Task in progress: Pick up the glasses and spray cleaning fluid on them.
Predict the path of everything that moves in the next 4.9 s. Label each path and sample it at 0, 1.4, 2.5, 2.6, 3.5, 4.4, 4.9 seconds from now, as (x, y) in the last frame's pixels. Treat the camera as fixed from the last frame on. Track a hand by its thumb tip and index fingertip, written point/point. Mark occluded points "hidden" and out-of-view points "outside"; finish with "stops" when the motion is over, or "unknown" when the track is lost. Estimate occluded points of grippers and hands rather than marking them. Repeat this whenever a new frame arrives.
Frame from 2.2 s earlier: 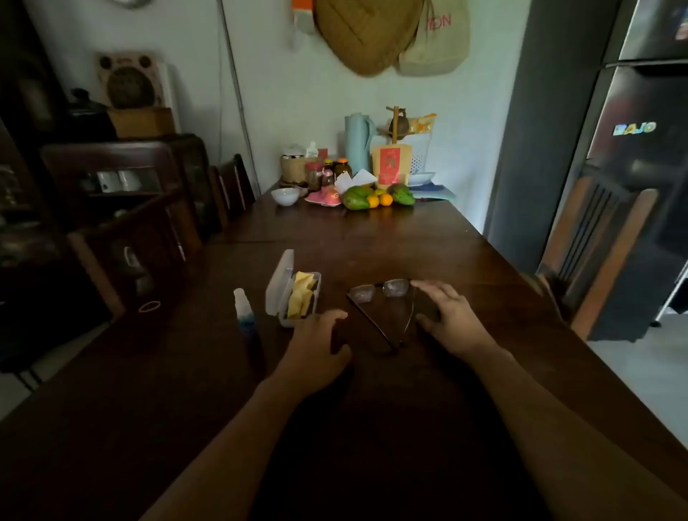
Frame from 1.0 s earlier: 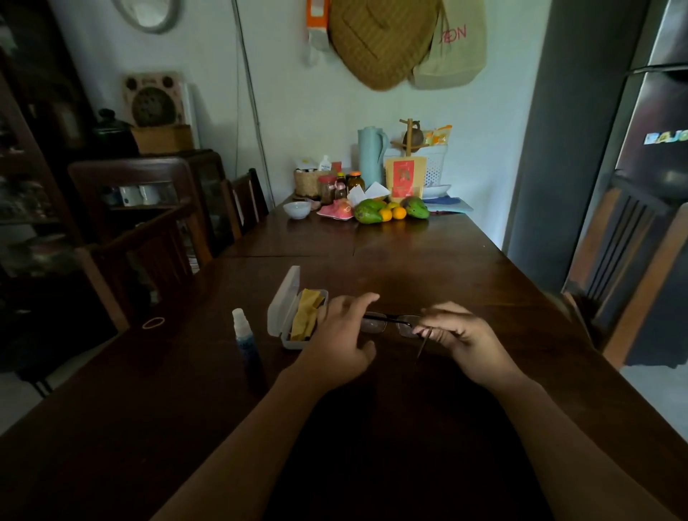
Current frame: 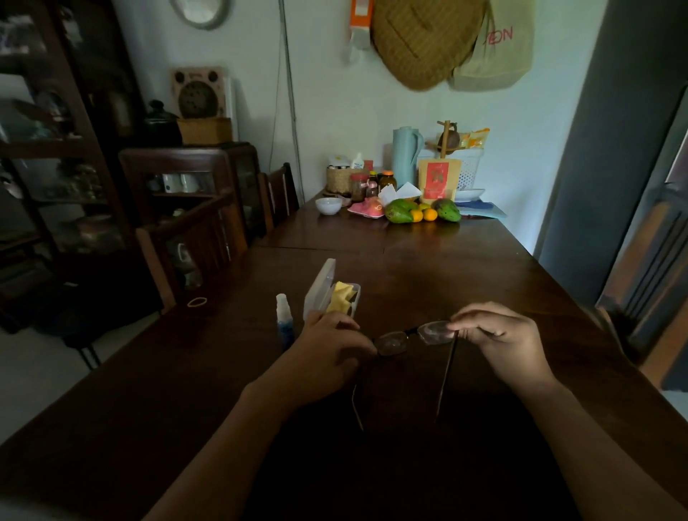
dark-framed eyeglasses: (413, 336) (415, 298) (436, 283) (434, 284) (418, 298) (417, 298) (432, 319)
small blue spray bottle with white top: (285, 323) (327, 335) (371, 314) (372, 313) hidden hidden (354, 363)
left hand: (357, 359)/(379, 349) (325, 297)/(342, 323) (386, 287)/(395, 326) (385, 287)/(394, 326) (428, 301)/(431, 348) (435, 309)/(427, 353) (377, 366)/(372, 374)
right hand: (461, 329)/(452, 325) (479, 297)/(470, 302) (501, 292)/(495, 296) (498, 291)/(492, 295) (481, 296)/(474, 299) (475, 294)/(473, 299) (481, 311)/(480, 313)

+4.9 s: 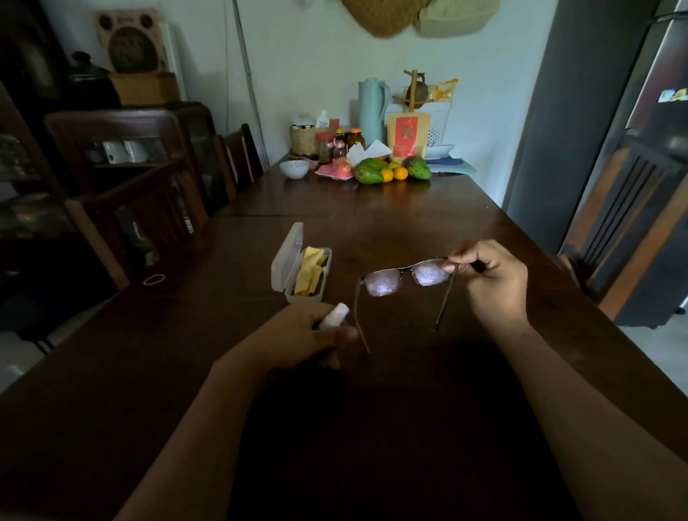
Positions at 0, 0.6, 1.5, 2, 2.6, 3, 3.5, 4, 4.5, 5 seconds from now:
dark-framed eyeglasses: (406, 276) (392, 316) (397, 316) (397, 316) (399, 306) (406, 302) (386, 288) (381, 292) (377, 294) (376, 293)
small blue spray bottle with white top: (328, 328) (302, 312) (304, 313) (302, 311) (314, 311) (324, 315) (336, 316) (322, 306) (328, 312) (332, 315)
left hand: (352, 329)/(347, 337) (322, 294)/(325, 314) (327, 297)/(329, 316) (326, 296)/(326, 313) (337, 294)/(338, 314) (344, 288)/(348, 313) (346, 266)/(344, 319) (325, 267)/(330, 310) (334, 269)/(335, 312) (348, 273)/(340, 321)
right hand: (455, 265)/(454, 266) (427, 303)/(426, 298) (445, 314)/(432, 261) (366, 339)/(367, 322) (421, 331)/(419, 312) (426, 330)/(439, 331) (436, 305)/(432, 308) (428, 306)/(426, 304) (423, 306)/(419, 306) (420, 306)/(417, 305)

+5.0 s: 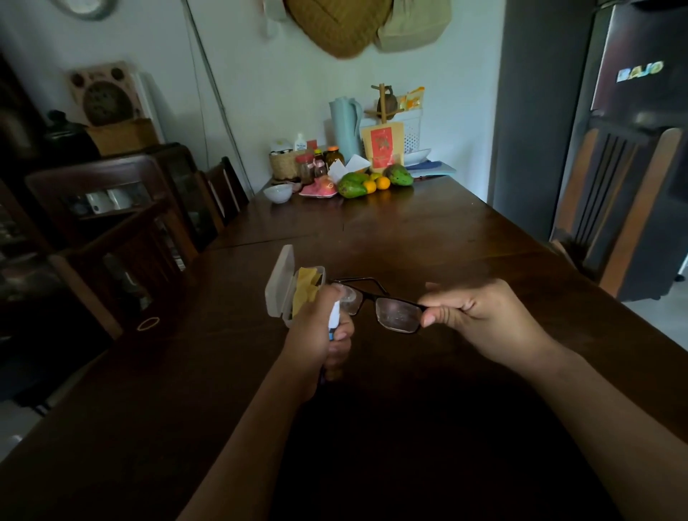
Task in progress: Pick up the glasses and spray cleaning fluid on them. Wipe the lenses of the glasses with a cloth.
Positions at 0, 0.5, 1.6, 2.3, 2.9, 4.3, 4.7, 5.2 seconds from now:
dark-framed eyeglasses: (371, 304) (373, 301) (368, 304) (364, 312) (350, 331) (355, 345) stops
small blue spray bottle with white top: (331, 334) (339, 336) (373, 357) (295, 336) (237, 329) (229, 322) stops
left hand: (341, 288)/(340, 339) (348, 284)/(343, 339) (389, 311)/(380, 361) (306, 323)/(318, 322) (259, 324)/(250, 306) (304, 344)/(326, 324) (310, 350)/(328, 325) (313, 354)/(331, 328)
right hand: (418, 311)/(416, 310) (420, 310)/(423, 310) (415, 315)/(414, 314) (413, 324)/(407, 316) (401, 340)/(391, 330) (387, 314)/(372, 304) (305, 292)/(300, 280) (306, 285)/(308, 283)

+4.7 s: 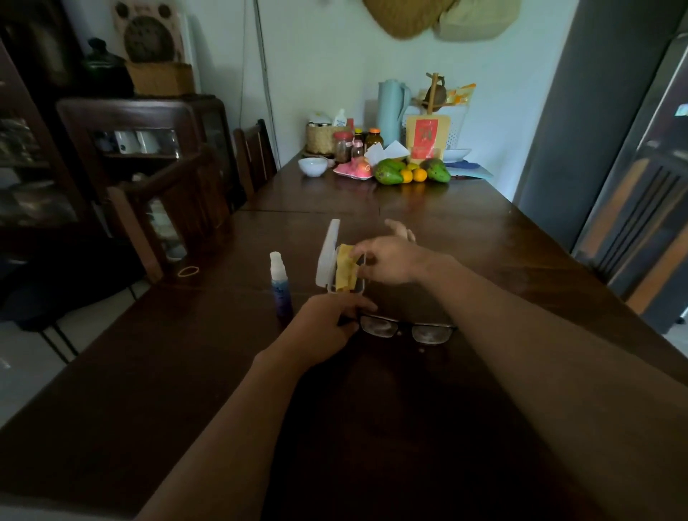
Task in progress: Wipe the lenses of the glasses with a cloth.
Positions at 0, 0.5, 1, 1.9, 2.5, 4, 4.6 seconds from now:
dark-framed eyeglasses: (405, 328) (407, 330) (410, 333) (440, 338) (458, 293) (453, 293) (450, 296)
yellow cleaning cloth: (346, 267) (348, 272) (405, 237) (507, 319) (498, 269) (458, 280) (481, 296)
left hand: (354, 325)/(378, 304) (358, 330)/(381, 308) (356, 323)/(380, 314) (440, 345)/(439, 349) (455, 284)/(462, 294) (447, 282)/(457, 286) (450, 286)/(455, 295)
right hand: (354, 269)/(348, 257) (350, 262)/(350, 261) (417, 233)/(406, 228) (503, 308)/(493, 290) (510, 284)/(506, 262) (484, 298)/(466, 274) (493, 286)/(483, 272)

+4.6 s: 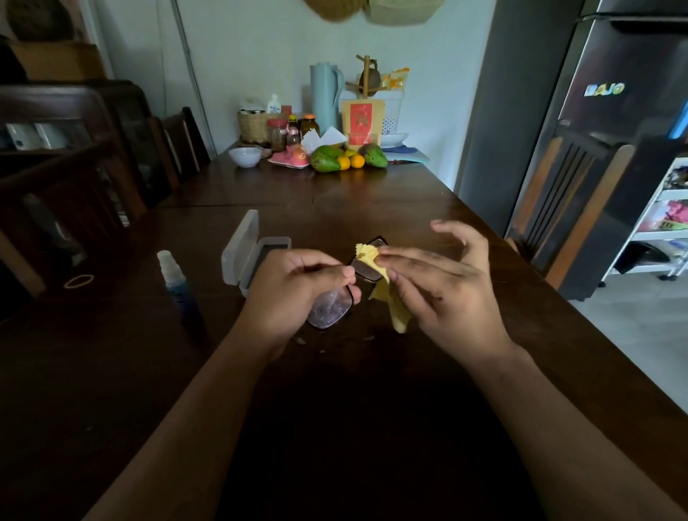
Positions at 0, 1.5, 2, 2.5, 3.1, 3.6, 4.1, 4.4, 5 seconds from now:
yellow cleaning cloth: (383, 279) (374, 266) (361, 266) (366, 267) (370, 257) (383, 273) (380, 277) (369, 267) (389, 280)
right hand: (395, 267)/(384, 254) (400, 270)/(380, 246) (387, 279)/(369, 257) (396, 276)/(370, 255) (399, 279)/(367, 253) (404, 273)/(380, 254) (398, 272)/(379, 259) (394, 276)/(368, 257) (407, 274)/(385, 263)

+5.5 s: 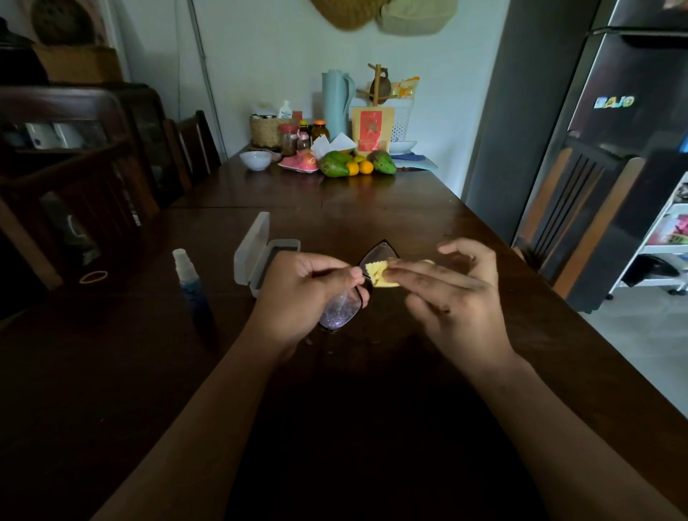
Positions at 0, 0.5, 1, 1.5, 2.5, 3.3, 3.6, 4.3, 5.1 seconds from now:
dark-framed eyeglasses: (361, 284) (362, 286) (357, 287) (356, 270) (344, 273) stops
yellow cleaning cloth: (385, 274) (377, 269) (385, 283) (371, 301) (353, 322) (341, 309) (342, 306) (345, 330) (339, 306)
left hand: (357, 270)/(366, 284) (360, 274)/(367, 280) (356, 277)/(366, 290) (348, 272)/(363, 277) (345, 262)/(348, 273) (338, 267)/(348, 267) (343, 266)/(343, 275) (340, 262)/(345, 277) (347, 263)/(349, 274)
right hand: (410, 282)/(391, 268) (406, 283)/(383, 253) (406, 274)/(388, 251) (387, 284)/(365, 269) (371, 309)/(347, 292) (339, 326)/(323, 298) (350, 318)/(330, 292) (372, 317)/(342, 302) (355, 314)/(325, 296)

